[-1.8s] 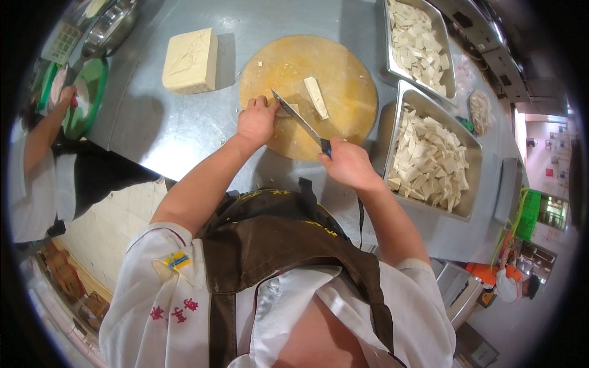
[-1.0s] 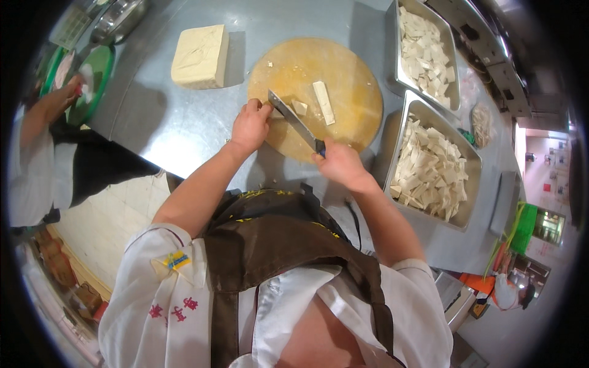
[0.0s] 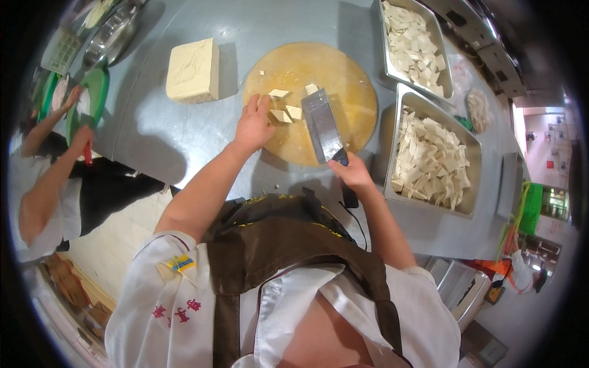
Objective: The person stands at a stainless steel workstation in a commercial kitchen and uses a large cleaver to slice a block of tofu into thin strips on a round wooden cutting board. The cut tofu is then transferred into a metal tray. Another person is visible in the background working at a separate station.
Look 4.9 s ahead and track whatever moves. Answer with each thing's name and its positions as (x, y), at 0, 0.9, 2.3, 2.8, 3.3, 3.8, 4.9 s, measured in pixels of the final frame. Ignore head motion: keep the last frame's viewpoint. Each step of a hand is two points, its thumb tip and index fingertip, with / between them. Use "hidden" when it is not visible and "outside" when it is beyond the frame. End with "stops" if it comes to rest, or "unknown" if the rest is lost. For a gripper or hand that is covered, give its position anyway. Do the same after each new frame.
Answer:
cleaver with blue handle: (326, 133) (300, 126) (349, 152) (329, 125) (318, 120) (309, 121) (320, 134)
tofu strip: (312, 90) (312, 90) (321, 113) (309, 109) (312, 111) (314, 109) (334, 100)
left hand: (265, 122)/(266, 96) (293, 124)/(278, 95) (298, 108)/(308, 100) (287, 110)/(288, 99) (287, 107)/(288, 101) (286, 107)/(287, 104) (329, 113)/(319, 89)
right hand: (330, 163)/(334, 163) (298, 155)/(301, 156) (348, 185)/(358, 184) (336, 164)/(347, 159) (329, 158)/(342, 155) (319, 156)/(332, 154) (311, 164)/(314, 153)

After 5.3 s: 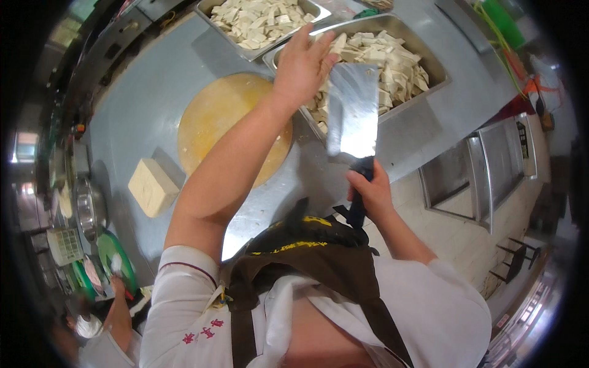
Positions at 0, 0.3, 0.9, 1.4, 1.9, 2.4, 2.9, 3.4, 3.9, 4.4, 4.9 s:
cleaver with blue handle: (354, 124) (339, 150) (265, 146) (277, 151) (279, 147) (278, 148) (283, 147) (283, 151) (284, 155) (287, 153) (245, 128)
large tofu block: (153, 187) (153, 187) (153, 187) (153, 187) (153, 187) (153, 187) (153, 187) (153, 187) (158, 189) (163, 207) (172, 217)
left hand: (328, 56)/(324, 36) (261, 102)/(256, 88) (221, 250)/(200, 243) (225, 245)/(199, 236) (227, 241)/(200, 233) (224, 246)/(204, 239) (173, 224)/(176, 223) (135, 162)/(138, 161) (159, 156)/(163, 161) (153, 186)/(161, 191) (149, 218)/(159, 216)
right hand: (346, 175)/(351, 168) (346, 201)/(350, 188) (269, 163)/(273, 164) (287, 170)/(291, 173) (288, 167)/(293, 170) (289, 169)/(294, 171) (289, 170)/(295, 170) (289, 174)/(296, 173) (290, 178)/(297, 177) (291, 177)/(297, 174) (267, 155)/(258, 140)

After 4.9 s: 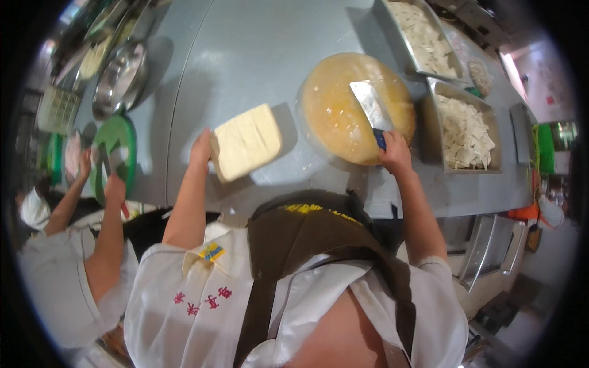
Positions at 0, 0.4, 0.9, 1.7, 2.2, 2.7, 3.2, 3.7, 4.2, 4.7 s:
cleaver with blue handle: (373, 110) (373, 114) (373, 114) (373, 114) (373, 114) (380, 113) (406, 137) (402, 135) (379, 102) (345, 116)
large tofu block: (245, 143) (245, 143) (245, 146) (244, 156) (270, 154) (350, 112) (348, 113) (347, 112) (346, 114) (353, 112)
left hand: (207, 129)/(212, 134) (211, 133)/(214, 138) (201, 135)/(213, 138) (195, 149)/(206, 148) (232, 156)/(236, 149) (312, 112)/(307, 115) (314, 117)/(308, 116) (313, 126)/(313, 124) (314, 126)/(313, 125) (321, 123)/(313, 122)
right hand: (383, 145)/(384, 129) (271, 123)/(283, 116) (259, 125)/(266, 121) (255, 140)/(254, 127) (275, 136)/(276, 121) (384, 128)/(391, 119) (409, 177)/(412, 172) (398, 171)/(402, 167) (382, 142)/(386, 136) (359, 156)/(366, 145)

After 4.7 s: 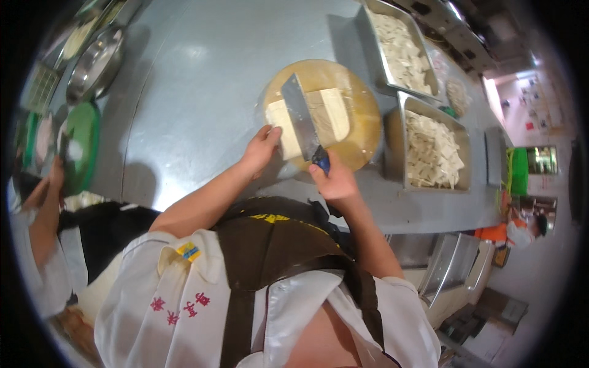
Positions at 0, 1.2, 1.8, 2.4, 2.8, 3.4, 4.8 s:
cleaver with blue handle: (304, 124) (292, 133) (291, 131) (289, 131) (287, 130) (284, 131) (285, 146)
right hand: (311, 167)/(321, 155) (302, 176)/(315, 162) (300, 177)/(315, 169) (299, 176)/(315, 168) (296, 173)/(311, 168) (294, 172)/(305, 166) (300, 159)/(305, 164)

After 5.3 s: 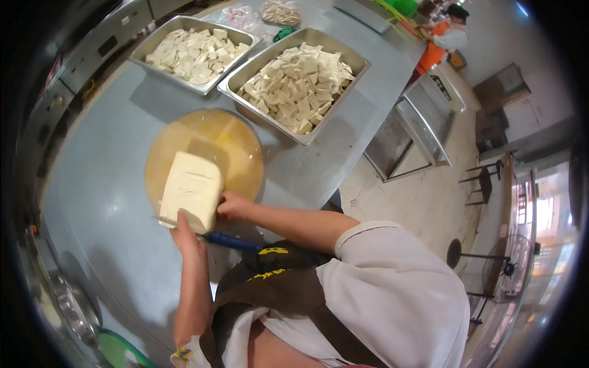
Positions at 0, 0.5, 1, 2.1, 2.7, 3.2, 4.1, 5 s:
cleaver with blue handle: (198, 235) (167, 206) (167, 197) (166, 188) (165, 197) (169, 168) (166, 188) (162, 188)
large tofu block: (191, 192) (179, 163) stops
thin tofu slice: hidden hidden hidden (160, 177) (155, 182) (166, 192) (171, 185) (168, 186)
left hand: (179, 210)/(174, 207) (158, 180)/(156, 175) (158, 191)/(166, 185) (169, 186)/(171, 184) (153, 181)/(160, 185) (163, 195)/(159, 189) (168, 180)/(164, 182) (168, 182)/(165, 183)
right hand: (217, 212)/(212, 210) (195, 196)/(190, 192) (194, 231)/(198, 217) (200, 211)/(201, 194) (200, 215)/(200, 197) (198, 195)/(199, 172) (192, 207)/(198, 194) (190, 206)/(193, 194)

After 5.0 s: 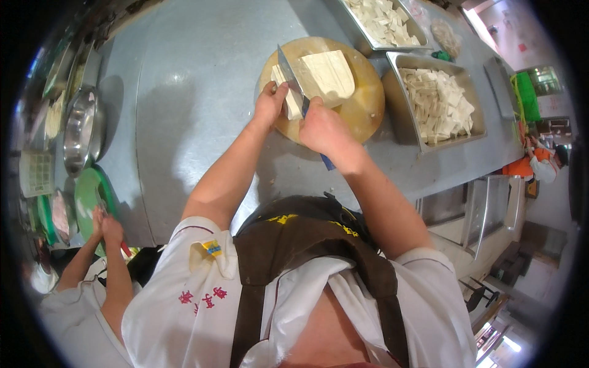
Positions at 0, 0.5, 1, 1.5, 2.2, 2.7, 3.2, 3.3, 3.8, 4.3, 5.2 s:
left hand: (286, 85)/(276, 84) (285, 84)/(276, 83) (287, 89)/(273, 69) (287, 94)/(281, 75) stops
right hand: (307, 119)/(316, 113) (303, 125)/(312, 114) (300, 127)/(309, 120) (300, 114)/(309, 105) (315, 124)/(327, 116) (315, 122)/(325, 117) (309, 122)/(321, 114) (309, 122)/(320, 114) (308, 125)/(317, 114) (303, 124)/(313, 113) (318, 123)/(328, 114)

